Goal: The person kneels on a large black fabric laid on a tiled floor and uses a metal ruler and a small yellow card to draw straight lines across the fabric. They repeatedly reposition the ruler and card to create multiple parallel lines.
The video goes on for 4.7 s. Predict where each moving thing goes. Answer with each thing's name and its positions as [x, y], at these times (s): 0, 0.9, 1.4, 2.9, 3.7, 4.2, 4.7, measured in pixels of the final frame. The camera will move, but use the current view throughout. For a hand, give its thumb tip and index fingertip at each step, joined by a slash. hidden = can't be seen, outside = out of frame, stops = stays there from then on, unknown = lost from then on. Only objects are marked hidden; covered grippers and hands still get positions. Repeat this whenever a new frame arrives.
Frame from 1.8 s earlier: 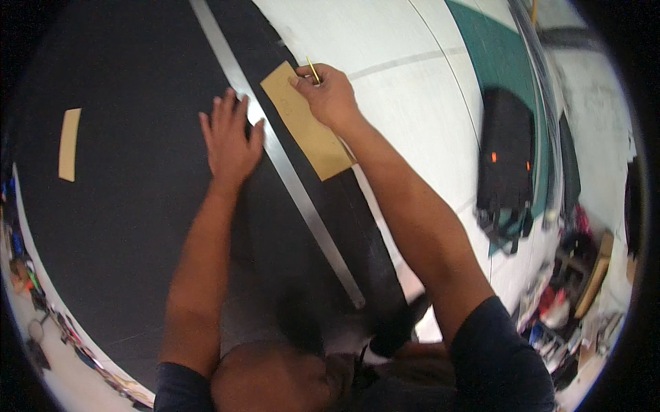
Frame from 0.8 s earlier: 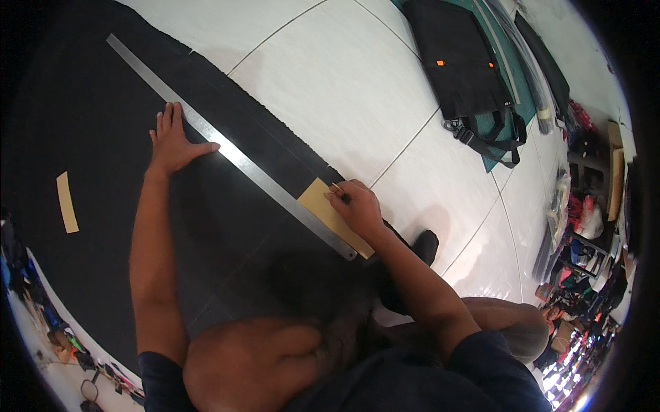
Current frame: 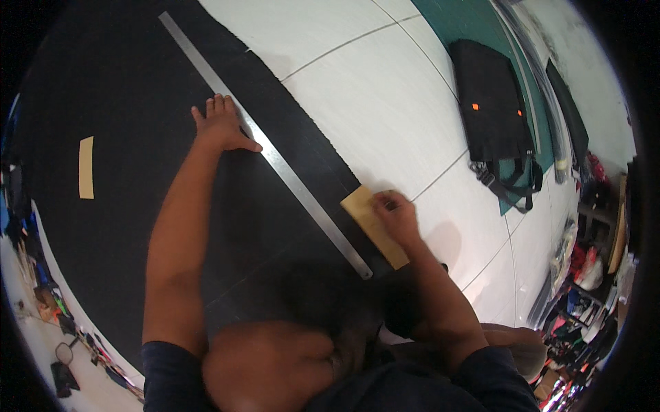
long metal ruler: [264, 145] [252, 128] [252, 128] [267, 145] [270, 138] [264, 141] [247, 159]
wide yellow card: [375, 227] hidden hidden [394, 190] stops
thin gold marking pen: [387, 203] [224, 71] [221, 70] [332, 212] hidden hidden hidden
left hand: [255, 154]/[225, 97] [263, 159]/[229, 102] [263, 159]/[229, 102] [260, 155]/[228, 98] [265, 150]/[232, 94] [270, 146]/[228, 95] [251, 163]/[209, 113]
right hand: [373, 204]/[378, 200] [223, 69]/[224, 69] [220, 70]/[221, 69] [337, 217]/[329, 212] [484, 278]/[474, 291] [328, 358]/[327, 350] [470, 407]/[461, 391]

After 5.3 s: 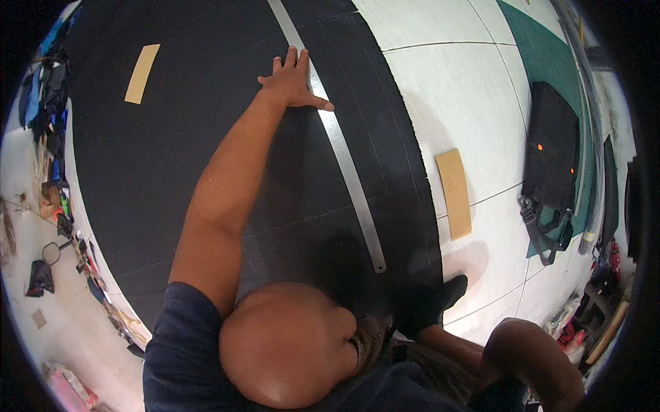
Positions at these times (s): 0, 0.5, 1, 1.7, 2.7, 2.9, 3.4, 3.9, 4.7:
long metal ruler: [325, 110] [319, 110] [321, 102] [314, 89] [312, 89] [311, 89] [319, 108] [317, 112] hidden
wide yellow card: [454, 193] [454, 193] [451, 199] [340, 72] [330, 74] [329, 76] [388, 150] [384, 232] [380, 239]
thin gold marking pen: hidden [558, 162] [469, 176] [347, 35] [331, 39] [330, 41] [409, 110] [397, 211] [391, 216]
left hand: [328, 114]/[305, 51] [316, 111]/[296, 52] [314, 112]/[297, 54] [323, 120]/[297, 59] unknown
right hand: outside/[525, 386] [552, 168]/[543, 146] [444, 179]/[464, 180] [329, 41]/[344, 36] [321, 46]/[333, 40] [320, 47]/[332, 40] [385, 110]/[391, 103] [387, 211]/[394, 206] [383, 217]/[389, 211]

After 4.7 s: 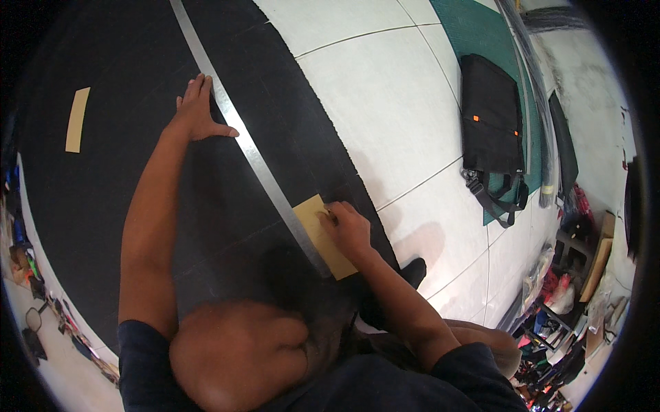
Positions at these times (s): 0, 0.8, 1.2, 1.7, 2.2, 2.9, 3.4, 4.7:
wide yellow card: [325, 237] [306, 135] [247, 82] [242, 81] [242, 82] [322, 228] [322, 227] [351, 200]
thin gold marking pen: [331, 213] [324, 102] [260, 44] [251, 48] [248, 49] [329, 200] [328, 199] [260, 67]
right hand: [323, 216]/[328, 208] [306, 104]/[313, 101] [247, 51]/[255, 49] [240, 55]/[247, 54] [240, 54]/[247, 53] [325, 201]/[327, 193] [322, 203]/[323, 194] [268, 62]/[267, 66]

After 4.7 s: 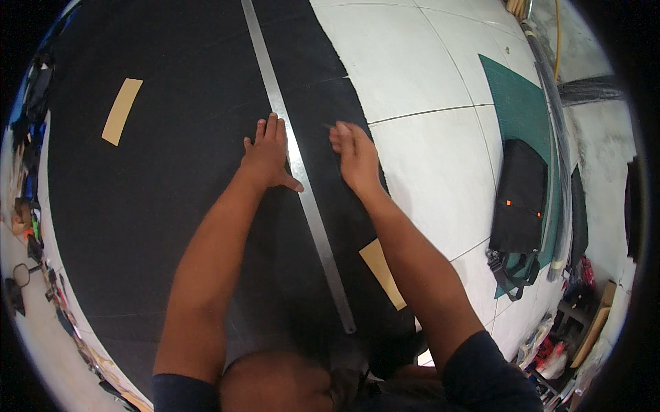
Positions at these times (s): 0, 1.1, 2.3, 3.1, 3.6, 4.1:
long metal ruler: [296, 163] [303, 177] [301, 179] [293, 174] [273, 177] [264, 172]
thin gold marking pen: [331, 128] [322, 203] [342, 266] hidden hidden hidden
left hand: [295, 194]/[279, 121] [295, 189]/[280, 116] [294, 190]/[278, 117] [292, 192]/[279, 118] [270, 198]/[259, 125] [272, 239]/[249, 211]
right hand: [341, 126]/[336, 127] [328, 209]/[324, 203] [346, 273]/[343, 267] [343, 252]/[339, 239] [327, 299]/[318, 279] [378, 259]/[394, 242]

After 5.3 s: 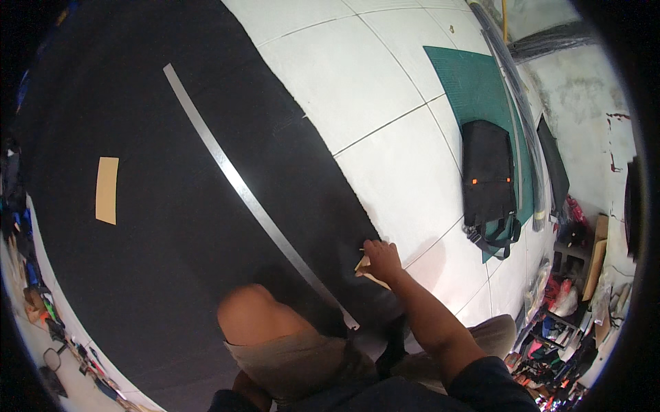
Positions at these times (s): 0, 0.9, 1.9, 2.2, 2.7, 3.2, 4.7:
long metal ruler: [246, 196] [246, 196] [246, 196] [262, 212] [264, 206] [262, 202] [259, 197]
wide yellow card: [371, 274] [344, 263] [374, 275] [380, 273] [380, 273] [376, 271] [270, 194]
thin gold marking pen: [360, 263] [340, 243] [356, 234] [347, 282] [343, 300] hidden [268, 156]
right hand: [358, 274]/[366, 251] [342, 263]/[346, 241] [350, 262]/[359, 238] [338, 302]/[349, 288] [337, 310]/[346, 299] [368, 269]/[385, 255] [259, 166]/[268, 158]

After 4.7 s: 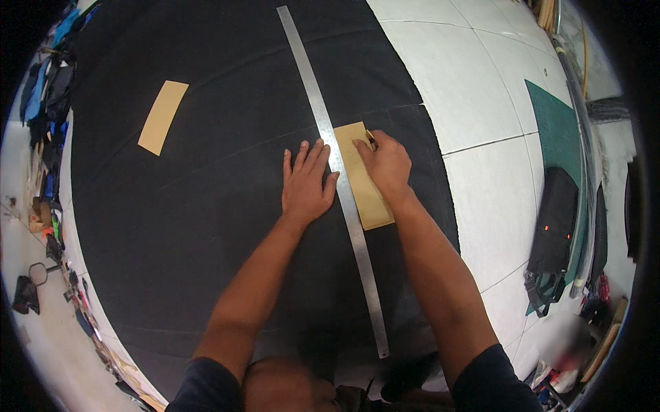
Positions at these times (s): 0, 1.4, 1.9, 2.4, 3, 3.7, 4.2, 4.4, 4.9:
long metal ruler: [340, 179] [342, 196] [350, 222] [352, 224] [350, 217] [347, 208] [344, 192] stops
wide yellow card: [364, 177] [410, 295] [391, 323] [389, 322] [391, 322] [398, 266] [360, 173] [360, 176] [384, 167]
thin gold marking pen: [370, 136] [437, 277] [409, 299] [402, 303] [404, 303] [419, 236] [372, 133] [370, 136] [401, 121]
left hand: [333, 174]/[325, 146] [329, 167]/[319, 139] [331, 204]/[318, 134] [333, 204]/[319, 133] unknown
right hand: [358, 142]/[368, 138] [422, 277]/[425, 269] [400, 305]/[405, 297] [398, 307]/[401, 298] [400, 308]/[403, 298] [408, 241]/[410, 232] [365, 139]/[369, 139] [362, 143]/[366, 143] [392, 120]/[397, 121]

